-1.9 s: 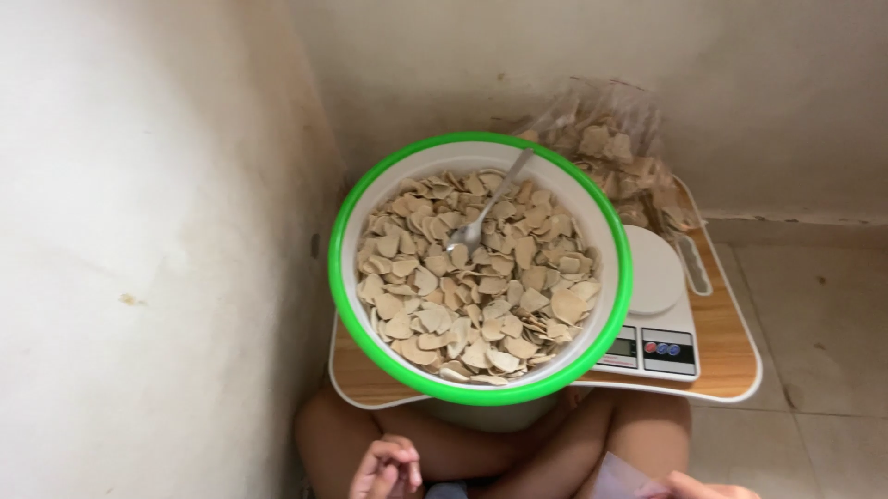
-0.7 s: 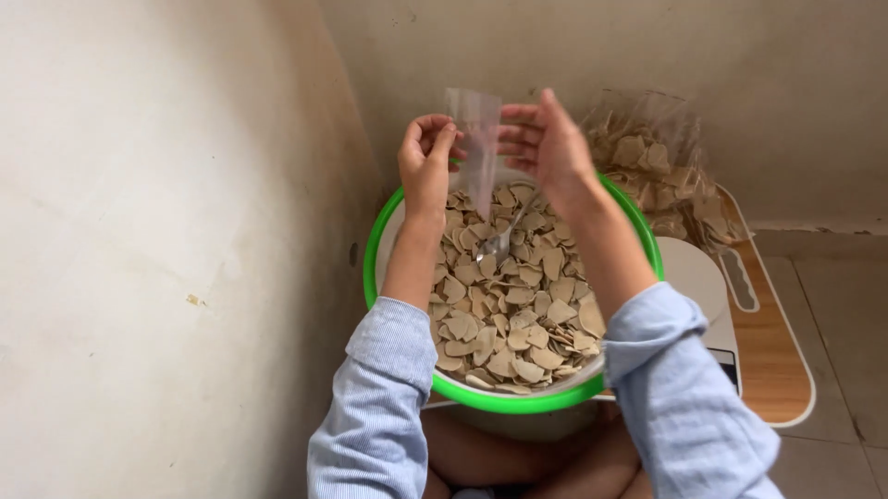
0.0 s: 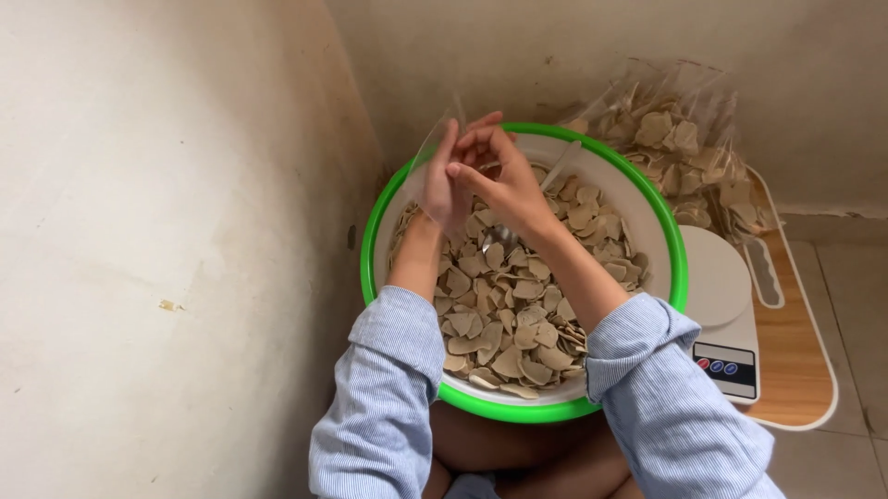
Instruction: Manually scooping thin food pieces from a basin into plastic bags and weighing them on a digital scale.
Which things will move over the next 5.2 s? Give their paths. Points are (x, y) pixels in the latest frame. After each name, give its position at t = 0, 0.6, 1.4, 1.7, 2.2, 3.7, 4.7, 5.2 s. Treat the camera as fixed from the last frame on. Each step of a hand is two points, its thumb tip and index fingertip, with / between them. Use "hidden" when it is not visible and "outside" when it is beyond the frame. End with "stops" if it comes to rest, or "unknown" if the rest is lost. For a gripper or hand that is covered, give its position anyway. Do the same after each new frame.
small clear plastic bag: (438, 164) (456, 183) (490, 144) (487, 154) (479, 166) (470, 172) (481, 157) (491, 160)
left hand: (454, 121)/(495, 109) (445, 112)/(511, 110) (486, 137)/(494, 113) (478, 127)/(501, 118) (444, 119)/(490, 128) (434, 108)/(502, 132) (499, 170)/(507, 119) (508, 168)/(518, 122)
right hand: (446, 169)/(456, 146) (450, 169)/(460, 158) (511, 137)/(513, 131) (525, 116)/(504, 138) (499, 136)/(476, 158) (507, 145)/(467, 164) (480, 166)/(474, 137) (487, 165)/(475, 133)

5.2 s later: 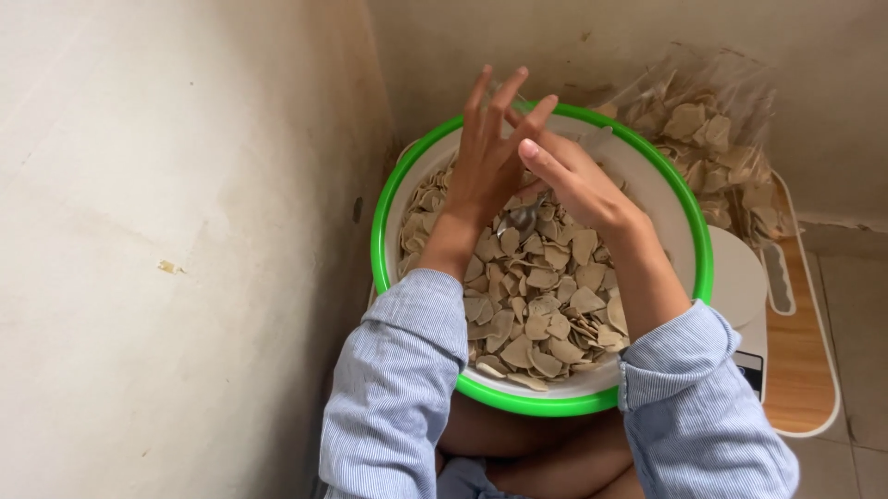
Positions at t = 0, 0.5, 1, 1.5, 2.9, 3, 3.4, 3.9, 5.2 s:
small clear plastic bag: (520, 141) (521, 146) (521, 144) (522, 141) (521, 127) (521, 128) (521, 124) stops
metal spoon: (547, 194) (547, 194) (547, 194) (547, 194) (589, 134) (589, 134) (580, 130) (573, 134) (567, 150)
left hand: (533, 153)/(553, 103) (492, 159)/(529, 104) (486, 165)/(527, 97) (491, 163)/(524, 100) (500, 163)/(503, 93) (500, 162)/(502, 93) (503, 162)/(503, 93) (509, 159)/(501, 91) (500, 160)/(499, 90)
right hand: (525, 145)/(509, 110) (543, 126)/(509, 132) (559, 115)/(502, 126) (573, 100)/(516, 119) (614, 97)/(597, 120) (614, 96)/(597, 118) (606, 96)/(588, 116) (601, 96)/(581, 121) (597, 116)/(573, 137)

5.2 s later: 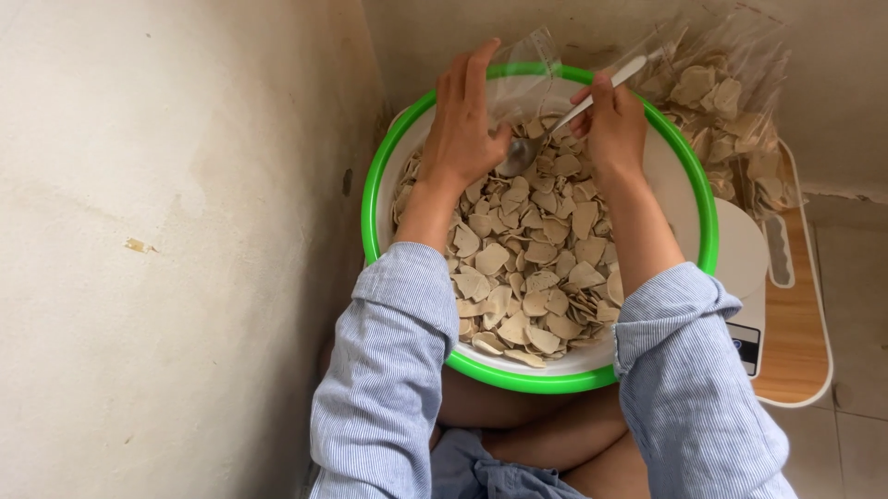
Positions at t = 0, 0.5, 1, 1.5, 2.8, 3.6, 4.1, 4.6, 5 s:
metal spoon: (570, 115) (568, 96) (582, 102) (579, 93) (617, 75) (565, 110) (575, 110) (538, 147) (554, 139)
small clump of beige chips: hidden hidden hidden hidden hidden hidden hidden (492, 191) (512, 199)
right hand: (604, 76)/(577, 101) (589, 66)/(565, 85) (619, 62)/(587, 91) (607, 59)/(579, 85) (651, 44)/(619, 69) (595, 68)/(566, 99) (606, 64)/(579, 99) (566, 94)/(545, 124) (582, 79)/(562, 115)

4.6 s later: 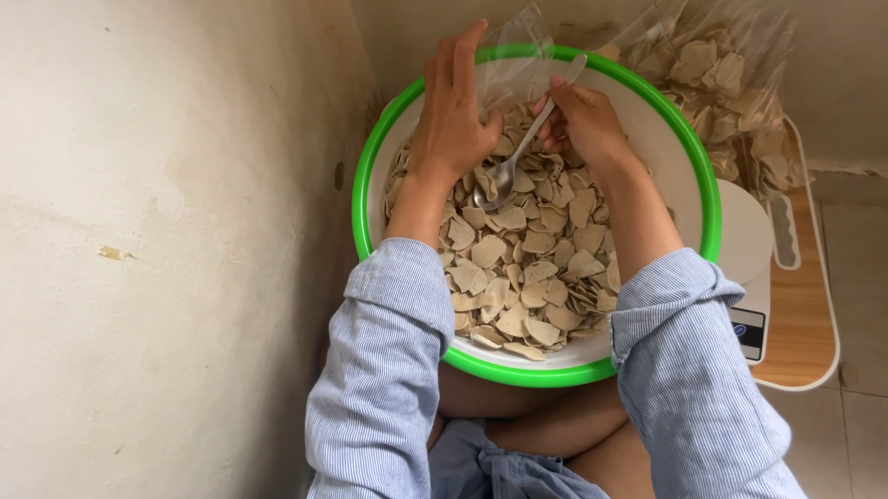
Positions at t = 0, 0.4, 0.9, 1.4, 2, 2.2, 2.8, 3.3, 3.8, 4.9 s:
small clear plastic bag: (513, 62) (513, 71) (514, 75) (516, 82) (516, 88) (516, 89) (505, 77) (504, 66) stops
metal spoon: (530, 134) (546, 127) (599, 91) (626, 70) (656, 61) (653, 62) (637, 41) (590, 83) (552, 86) (511, 144)
small clump of beige chips: (484, 182) (504, 189) (536, 139) (539, 92) (550, 81) (549, 82) hidden hidden hidden hidden
left hand: (491, 112)/(485, 27) (485, 112)/(488, 30) (482, 112)/(491, 31) (474, 120)/(497, 36) (470, 124)/(501, 41) (478, 124)/(504, 41) (482, 114)/(490, 32) (480, 104)/(484, 24) stops
right hand: (559, 78)/(538, 111) (575, 62)/(554, 100) (662, 27)/(627, 61) (714, 32)/(665, 51) (749, 31)/(695, 47) (743, 32)/(693, 46) (728, 24)/(675, 30) (645, 33)/(602, 60) (590, 48)/(558, 74) (537, 92)/(519, 121)

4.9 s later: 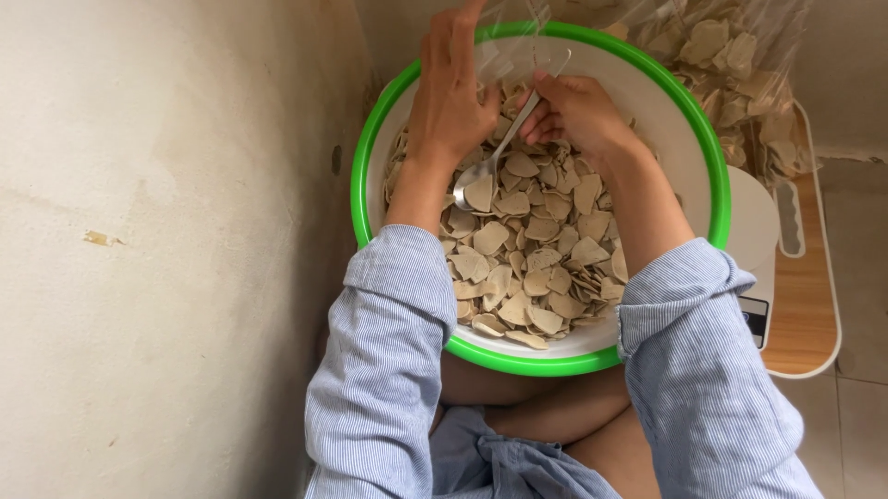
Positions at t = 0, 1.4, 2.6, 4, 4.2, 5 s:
small clear plastic bag: (505, 44) (505, 44) (459, 47) (467, 37) (465, 34) (467, 22)
metal spoon: (513, 129) hidden (541, 85) (530, 102) (529, 102) (527, 130)
oval beige chip: hidden hidden hidden (460, 173) (461, 172) (511, 203)
left hand: (485, 85)/(485, 0) (489, 86)/outside (485, 48)/outside (494, 50)/outside (495, 49)/outside (491, 55)/outside
right hand: (541, 73)/(522, 104) outside (598, 29)/(551, 68) (570, 48)/(535, 85) (570, 47)/(537, 85) (556, 64)/(532, 105)

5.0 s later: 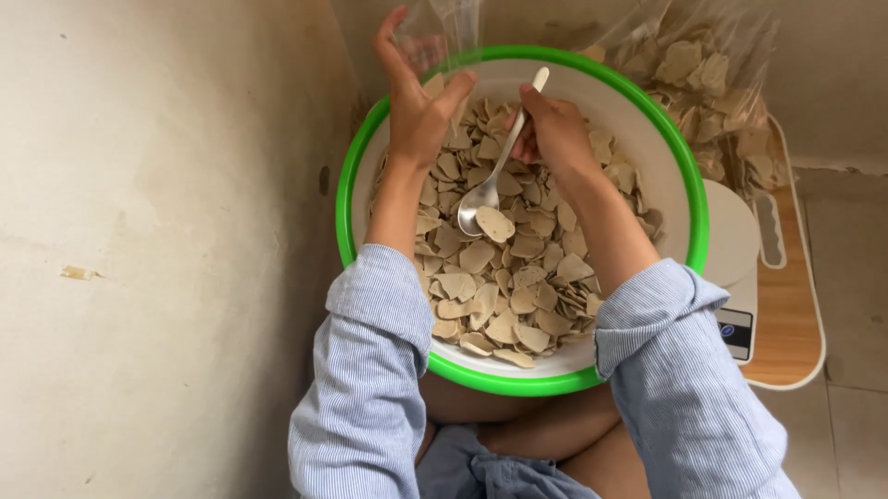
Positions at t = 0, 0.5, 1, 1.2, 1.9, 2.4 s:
small clear plastic bag: (444, 53) (466, 62) (496, 116) (498, 118) (492, 103) (500, 101)
metal spoon: (506, 152) (513, 143) (483, 164) (484, 166) (539, 120) (529, 135)
left hand: (469, 83)/(406, 13) (480, 103)/(426, 23) (494, 172)/(498, 89) (498, 166)/(501, 92) (542, 151)/(486, 57) (520, 141)/(480, 53)
right hand: (532, 91)/(511, 129) (534, 82)/(515, 122) (501, 118)/(505, 139) (500, 117)/(505, 138) (578, 62)/(544, 86) (516, 86)/(513, 92)

